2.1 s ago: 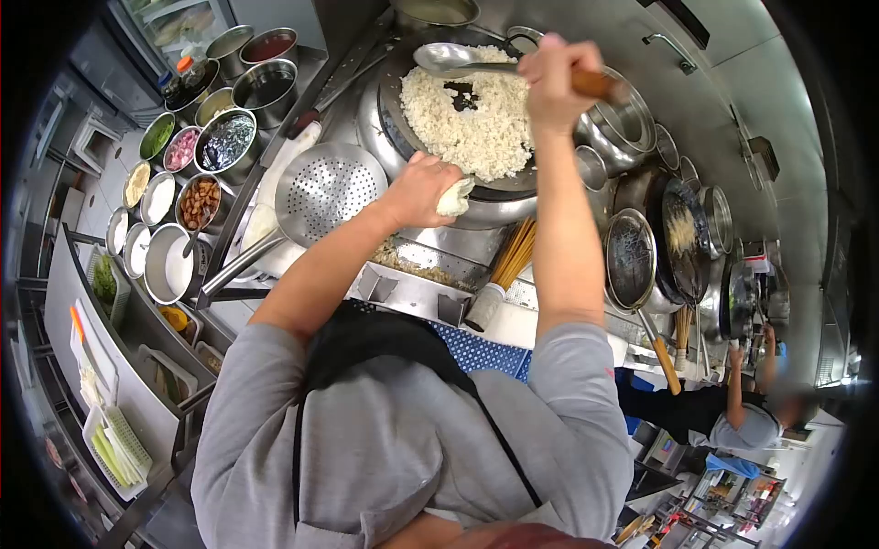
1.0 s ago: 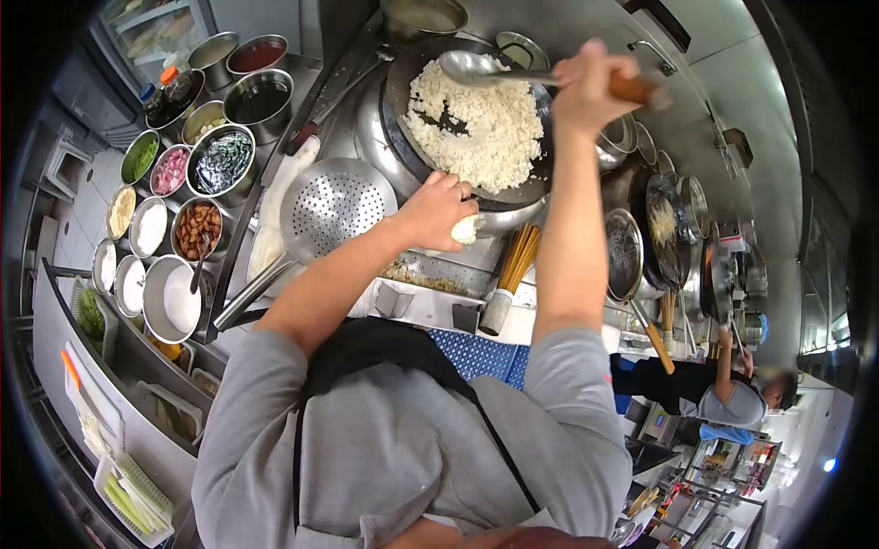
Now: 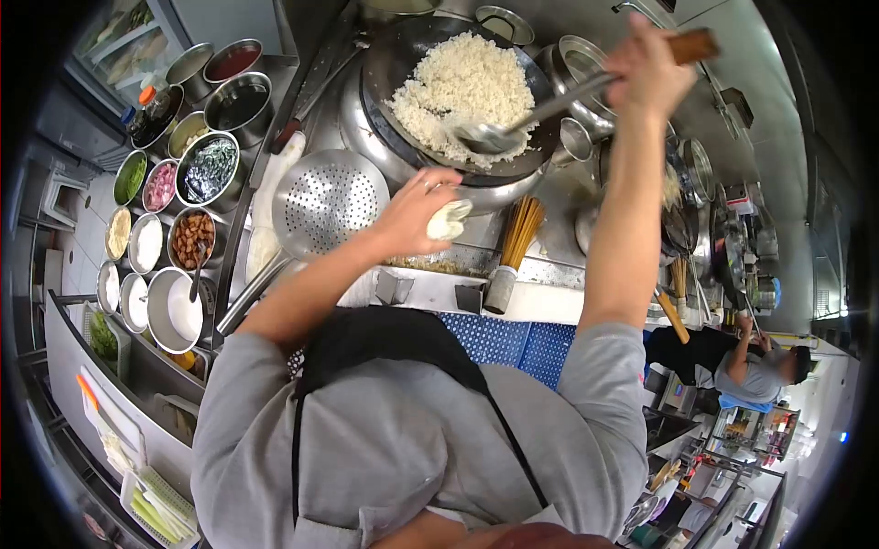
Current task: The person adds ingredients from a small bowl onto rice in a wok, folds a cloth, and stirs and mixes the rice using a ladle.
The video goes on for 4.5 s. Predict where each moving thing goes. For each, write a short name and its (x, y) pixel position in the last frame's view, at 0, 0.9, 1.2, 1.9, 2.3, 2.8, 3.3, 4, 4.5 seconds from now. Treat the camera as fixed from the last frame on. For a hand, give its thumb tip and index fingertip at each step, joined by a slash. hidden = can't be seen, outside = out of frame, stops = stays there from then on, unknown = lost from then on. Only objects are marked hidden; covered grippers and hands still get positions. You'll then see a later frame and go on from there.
metal ladle with wooden handle: (570, 99) (553, 104) (618, 108) (587, 101) (580, 113) (502, 76) (540, 79) (543, 94) (609, 106)
black wok of rice: (461, 96) (463, 99) (438, 125) (455, 140) (456, 101) (450, 101) (457, 99) (454, 104) (449, 94)
folded white cloth: (448, 218) (445, 164) (462, 185) (414, 255) (431, 166) (463, 201) stops
left hand: (453, 229)/(457, 198) (445, 147)/(447, 150) (456, 157)/(462, 164) (428, 217)/(430, 212) (437, 149)/(438, 153) (464, 221)/(466, 186) (452, 219)/(463, 189) stops
right hand: (634, 23)/(648, 53) (630, 67)/(634, 82) outside/(702, 19) (677, 5)/(685, 34) (696, 102)/(685, 123) (533, 16)/(549, 41) outside/(600, 5) (600, 24)/(617, 50) (680, 63)/(685, 75)

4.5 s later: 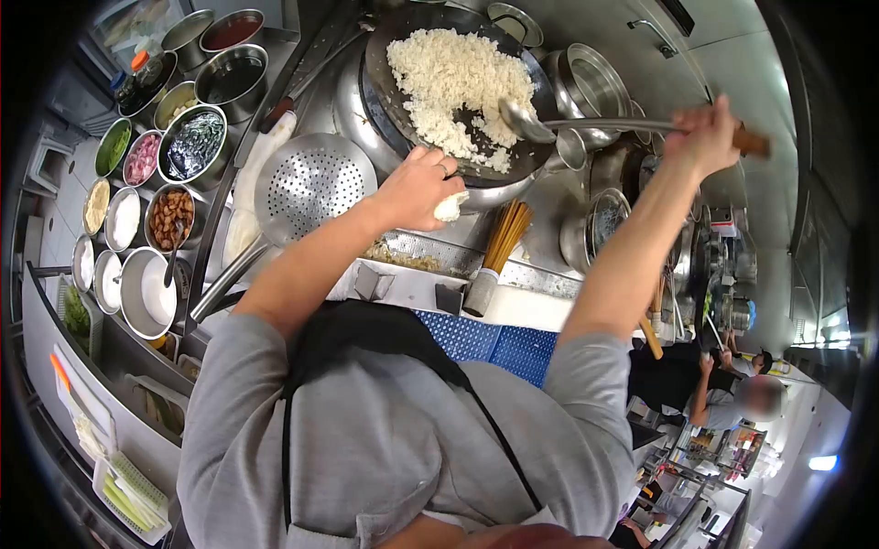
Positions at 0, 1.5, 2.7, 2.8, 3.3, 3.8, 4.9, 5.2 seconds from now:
metal ladle with wooden handle: (618, 125) (553, 49) (504, 60) (528, 56) (604, 106) (540, 109) (623, 147) (630, 142)
black wok of rice: (461, 93) (465, 85) (482, 88) (482, 97) (494, 90) (464, 92) (471, 149) (468, 163)
folded white cloth: (449, 206) (450, 207) (443, 211) (443, 211) (396, 241) (414, 187) (450, 198) (404, 262)
left hand: (441, 219)/(456, 190) (441, 219)/(456, 191) (435, 224)/(452, 196) (434, 225)/(450, 196) (411, 256)/(413, 219) (412, 155)/(420, 170) (449, 188)/(454, 190) (415, 233)/(419, 226)
right hand: (698, 95)/(700, 107) (617, 16)/(624, 38) (530, 7)/(537, 29) outside/(553, 5) (647, 33)/(652, 65) (606, 47)/(612, 71) (742, 55)/(746, 83) (735, 57)/(737, 87)

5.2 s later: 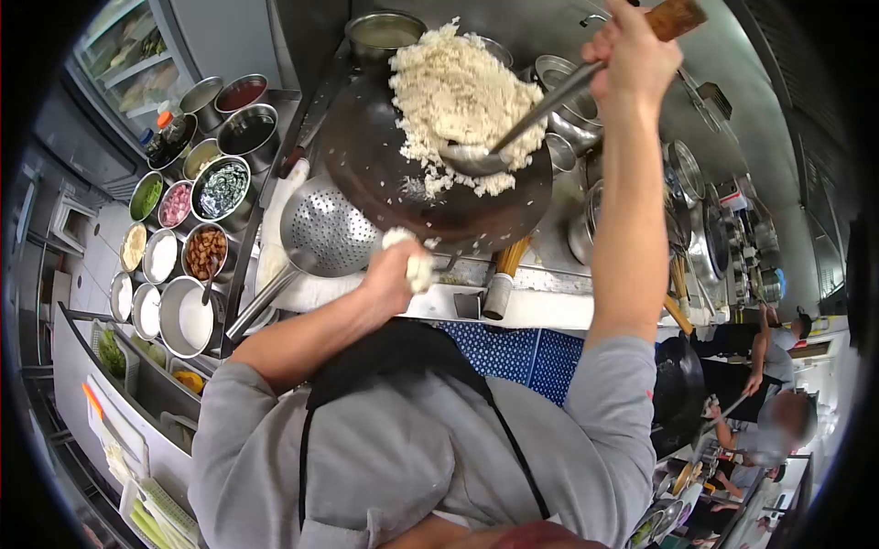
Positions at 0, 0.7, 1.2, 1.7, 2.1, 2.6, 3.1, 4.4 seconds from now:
metal ladle with wooden handle: (556, 99) (500, 89) (459, 109) (490, 96) (514, 103) (542, 115) (540, 121) (480, 62)
black wok of rice: (437, 151) (444, 112) (432, 112) stops
folded white cloth: (413, 264) (421, 200) (445, 215) stops
left hand: (419, 236)/(422, 230) (437, 184)/(433, 187) (440, 226)/(446, 199) stops
right hand: outside/(618, 17) (522, 21)/(534, 46) (494, 50)/(505, 75) (513, 41)/(528, 58) (570, 57)/(578, 73) (589, 57)/(604, 81) (620, 82)/(627, 93) (493, 4)/(504, 27)

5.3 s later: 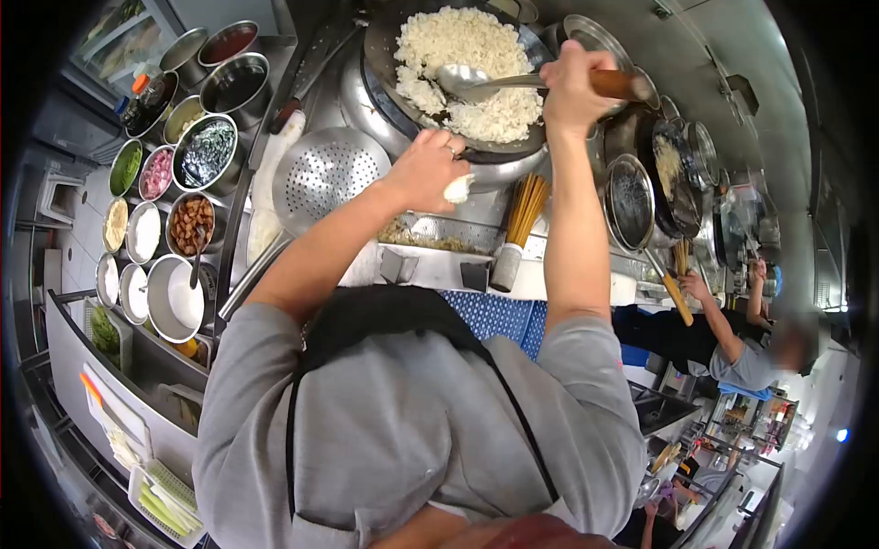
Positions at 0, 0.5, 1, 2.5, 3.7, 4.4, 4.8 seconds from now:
metal ladle with wooden handle: (529, 81) (580, 86) (604, 86) (500, 32) (542, 31) (522, 17) (526, 28)
folded white cloth: (459, 188) (456, 190) (459, 187) (458, 188) (444, 152) stops
left hand: (449, 200)/(459, 174) (448, 199)/(460, 172) (453, 201)/(463, 171) (450, 202)/(461, 174) (448, 129)/(447, 135) stops
right hand: (573, 32)/(587, 60) (654, 42)/(663, 66) (688, 68)/(689, 82) outside outside outside outside

